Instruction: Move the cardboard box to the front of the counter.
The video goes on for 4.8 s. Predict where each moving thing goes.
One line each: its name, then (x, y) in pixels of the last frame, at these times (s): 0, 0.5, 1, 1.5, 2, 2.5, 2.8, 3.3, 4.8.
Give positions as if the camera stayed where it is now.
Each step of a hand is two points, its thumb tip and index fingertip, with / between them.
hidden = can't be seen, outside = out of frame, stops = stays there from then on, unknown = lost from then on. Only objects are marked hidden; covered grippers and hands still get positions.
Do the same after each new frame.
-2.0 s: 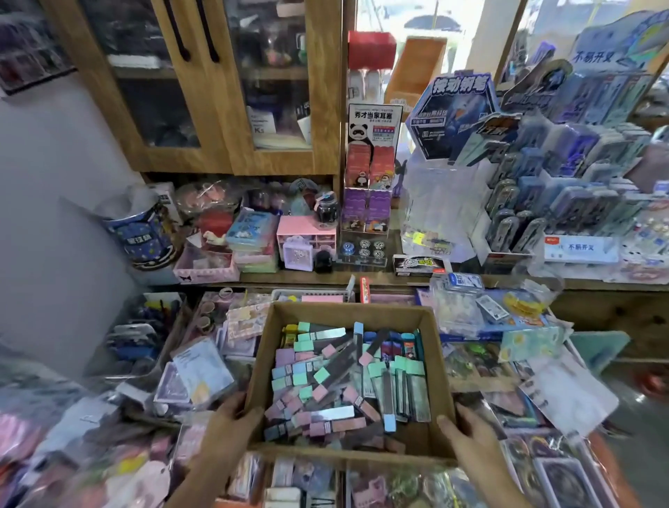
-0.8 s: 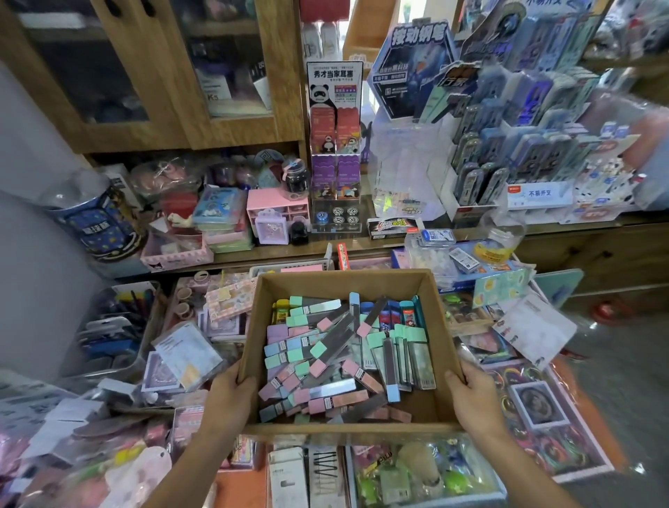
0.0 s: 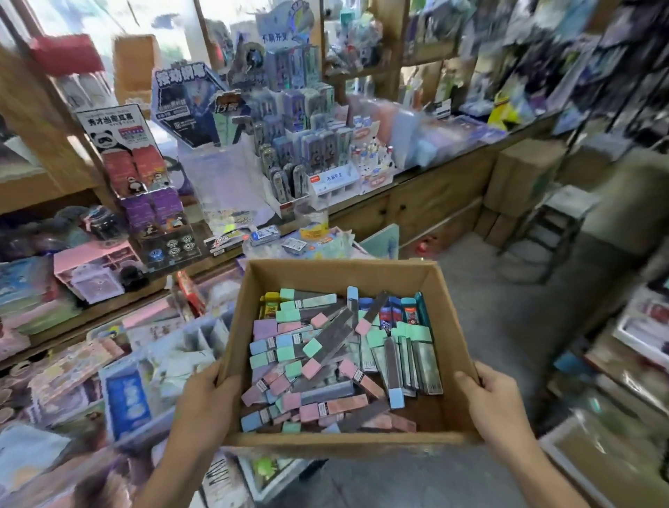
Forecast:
cardboard box of pastel cases: (350, 358) (500, 346) (550, 293) (568, 245) (587, 213) (590, 181) (590, 169) (596, 144) (550, 145)
left hand: (236, 382)/(246, 386) (420, 348)/(433, 349) (480, 262)/(494, 263) (511, 206)/(530, 205) (538, 178)/(549, 177) (545, 150)/(553, 146) (549, 139)/(546, 138) (562, 127)/(569, 122) (552, 142)/(551, 140)
right hand: (457, 372)/(445, 377) (642, 372)/(634, 373) outside outside/(666, 265) outside (667, 181)/(661, 182) (662, 163)/(655, 164) (660, 128)/(655, 133) (579, 127)/(577, 129)

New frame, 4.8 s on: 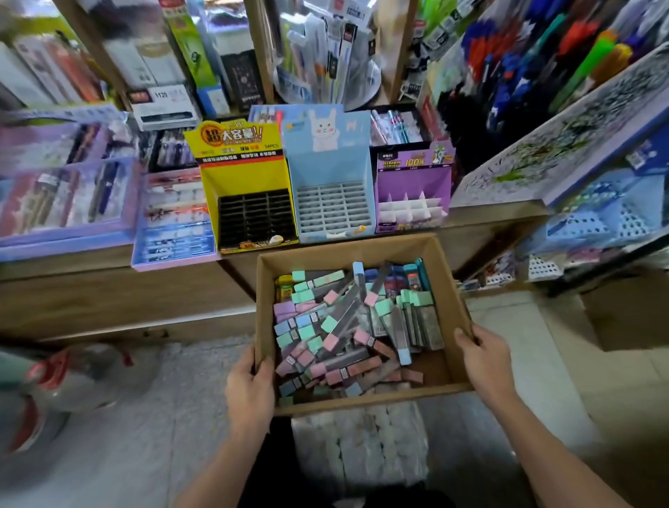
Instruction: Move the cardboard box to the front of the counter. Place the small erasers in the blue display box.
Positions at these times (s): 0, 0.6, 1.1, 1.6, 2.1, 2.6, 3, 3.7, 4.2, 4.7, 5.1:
cardboard box of pastel cases: (359, 325) (347, 312) (352, 295) (350, 298) (352, 322) (350, 305) stops
left hand: (267, 358)/(275, 347) (269, 339)/(266, 324) (270, 304)/(279, 289) (271, 305)/(281, 288) (272, 303)/(269, 278) (322, 317)/(318, 299) (321, 323)/(318, 298) (329, 326)/(321, 308) (322, 320)/(325, 300) (315, 308)/(320, 298) (313, 276)/(315, 277)
right hand: (457, 329)/(448, 330) (447, 316)/(444, 324) (432, 274)/(428, 278) (430, 274)/(429, 285) (423, 276)/(426, 261) (342, 312)/(329, 280) (336, 326)/(320, 291) (338, 317)/(330, 303) (337, 309)/(328, 299) (332, 295)/(328, 288) (324, 282)/(319, 281)

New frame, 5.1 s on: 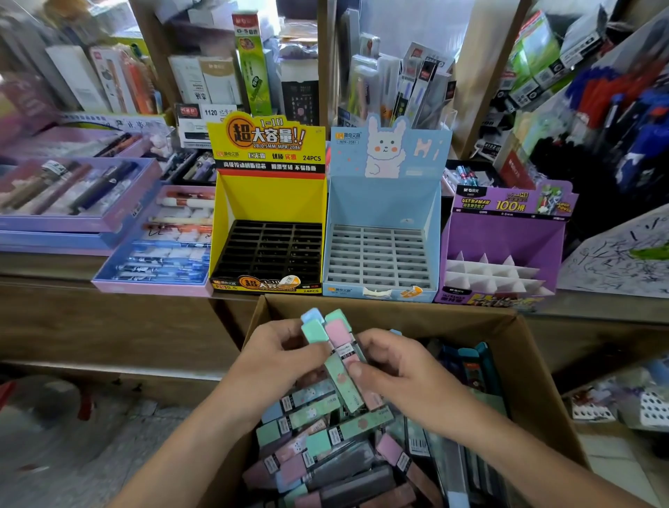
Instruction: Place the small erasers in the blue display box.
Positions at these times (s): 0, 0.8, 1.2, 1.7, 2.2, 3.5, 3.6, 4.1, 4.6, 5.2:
green-capped slim case: (345, 337) (354, 340) (370, 251) (360, 201) (347, 204) (336, 204) stops
pink-capped slim case: (354, 364) (321, 348) (288, 330) (270, 314) (271, 313) (286, 311) (288, 313) (327, 286) (373, 213) (365, 198)
green-capped slim case: (332, 367) (307, 348) (278, 325) (272, 315) (275, 317) (285, 315) (287, 316) (288, 311) (285, 313) (285, 316)
blue-capped slim case: (315, 319) (301, 291) (273, 270) (267, 263) (268, 266) (274, 286) (276, 286) (273, 289) stops
left hand: (332, 348)/(336, 349) (325, 319)/(342, 309) (296, 297)/(307, 306) (288, 289)/(299, 291) (289, 303)/(300, 297) (302, 295)/(314, 294) (305, 295)/(317, 294) (300, 298)/(311, 292) (289, 292)/(298, 314) (285, 301)/(301, 303)
right hand: (348, 361)/(340, 356) (354, 329)/(343, 337) (371, 253)/(365, 253) (364, 206)/(359, 208) (351, 207)/(349, 210) (319, 275)/(316, 276) (315, 283)/(315, 281) (352, 263)/(351, 261) (391, 202)/(393, 199) (384, 190)/(380, 186)

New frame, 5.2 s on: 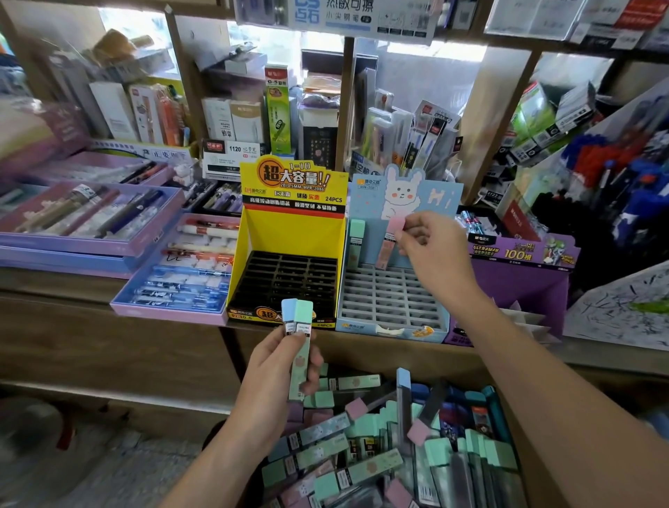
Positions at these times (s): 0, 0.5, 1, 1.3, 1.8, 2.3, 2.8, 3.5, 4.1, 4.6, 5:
green-capped slim case: (301, 350) (303, 350) (305, 351) (306, 347) (317, 347) (342, 314) (375, 244) stops
blue-capped slim case: (290, 323) (290, 323) (292, 322) (293, 323) (299, 331) (299, 349) (299, 351) (297, 350) (296, 349) (304, 345) (347, 311)
left hand: (302, 334)/(318, 337) (305, 335)/(318, 341) (306, 333)/(319, 340) (307, 330)/(321, 338) (319, 329)/(327, 327) (301, 325)/(323, 336) (301, 330)/(324, 339) (301, 329)/(322, 337) (301, 330)/(322, 336) (309, 326)/(325, 330) (351, 299)/(360, 306)
right hand: (400, 233)/(397, 229) (399, 232)/(393, 227) (397, 240)/(391, 236) (396, 241)/(394, 242) (345, 293)/(341, 295) (360, 281)/(361, 277) (390, 228)/(388, 222) (385, 225)/(383, 218) (382, 241)/(377, 245) (418, 294)/(415, 289) (440, 390)/(437, 378)

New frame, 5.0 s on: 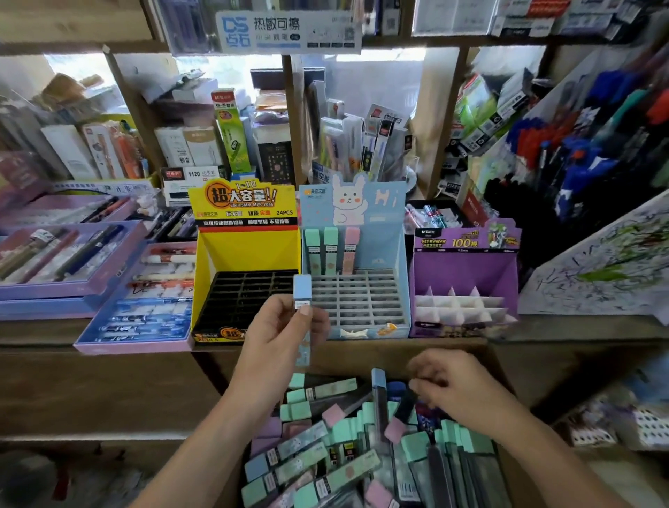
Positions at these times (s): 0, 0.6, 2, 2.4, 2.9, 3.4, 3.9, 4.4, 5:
blue-capped slim case: (302, 319) (375, 252) (392, 252) stops
green-capped slim case: (338, 478) (338, 478) (338, 478) (338, 478) (338, 478) (332, 483) (322, 473) (316, 488) (318, 490)
blue-capped slim case: (286, 449) (286, 449) (286, 449) (286, 449) (286, 449) (304, 457) (315, 455) (316, 467) (317, 472)
green-capped slim case: (285, 472) (285, 472) (285, 472) (285, 472) (285, 472) (307, 472) hidden hidden (309, 502)
left hand: (305, 307)/(315, 313) (370, 252)/(379, 250) (382, 257)/(385, 255) (332, 359)/(339, 336) (305, 481)/(306, 421) (282, 476)/(308, 417) (291, 483)/(331, 423) (281, 496)/(331, 435) (294, 502)/(313, 456)
right hand: (410, 384)/(404, 373) (419, 387)/(416, 376) (418, 384)/(416, 376) (396, 399)/(389, 388) (330, 497)/(320, 447) (336, 492)/(329, 468) (322, 473)/(318, 441) (322, 486)/(321, 456) (333, 485)/(323, 461)

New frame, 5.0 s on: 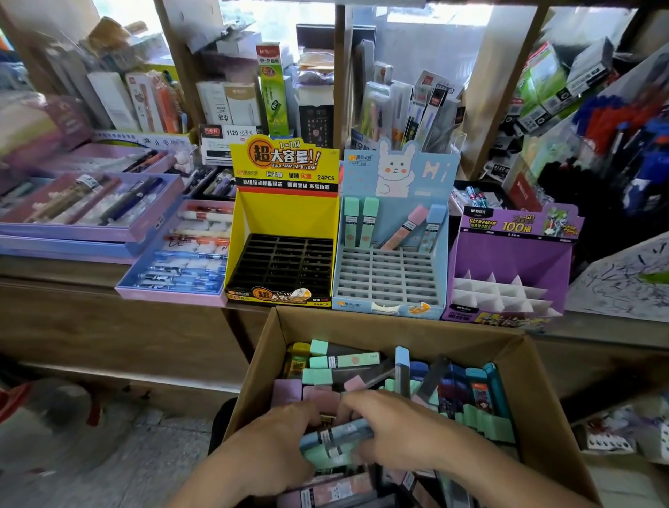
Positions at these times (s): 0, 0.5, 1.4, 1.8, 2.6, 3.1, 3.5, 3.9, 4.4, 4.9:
green-capped slim case: (337, 452) (369, 381) (376, 328) (377, 263) (363, 227) (351, 228) stops
blue-capped slim case: (337, 436) (344, 362) (305, 342) (289, 345) (288, 342) (292, 341) (295, 332) (309, 332) (411, 228) (417, 218)
green-capped slim case: (326, 462) (336, 391) (286, 344) (274, 334) (272, 328) (275, 329) (275, 328) (289, 333) (285, 338) (284, 339)
left hand: (314, 461)/(334, 421) (343, 403)/(338, 388) (303, 321)/(321, 330) (297, 317)/(314, 331) (295, 316)/(313, 329) (299, 334)/(314, 328) (304, 329)/(314, 319) (310, 328)/(323, 320) (299, 326)/(317, 320) (301, 332)/(316, 322)
right hand: (352, 451)/(344, 427) (369, 402)/(359, 382) (369, 323)/(356, 325) (375, 266)/(373, 258) (367, 229)/(365, 229) (356, 230)/(357, 231) (349, 258)/(344, 258) (321, 300)/(319, 298) (425, 212)/(430, 211) (432, 200)/(442, 206)

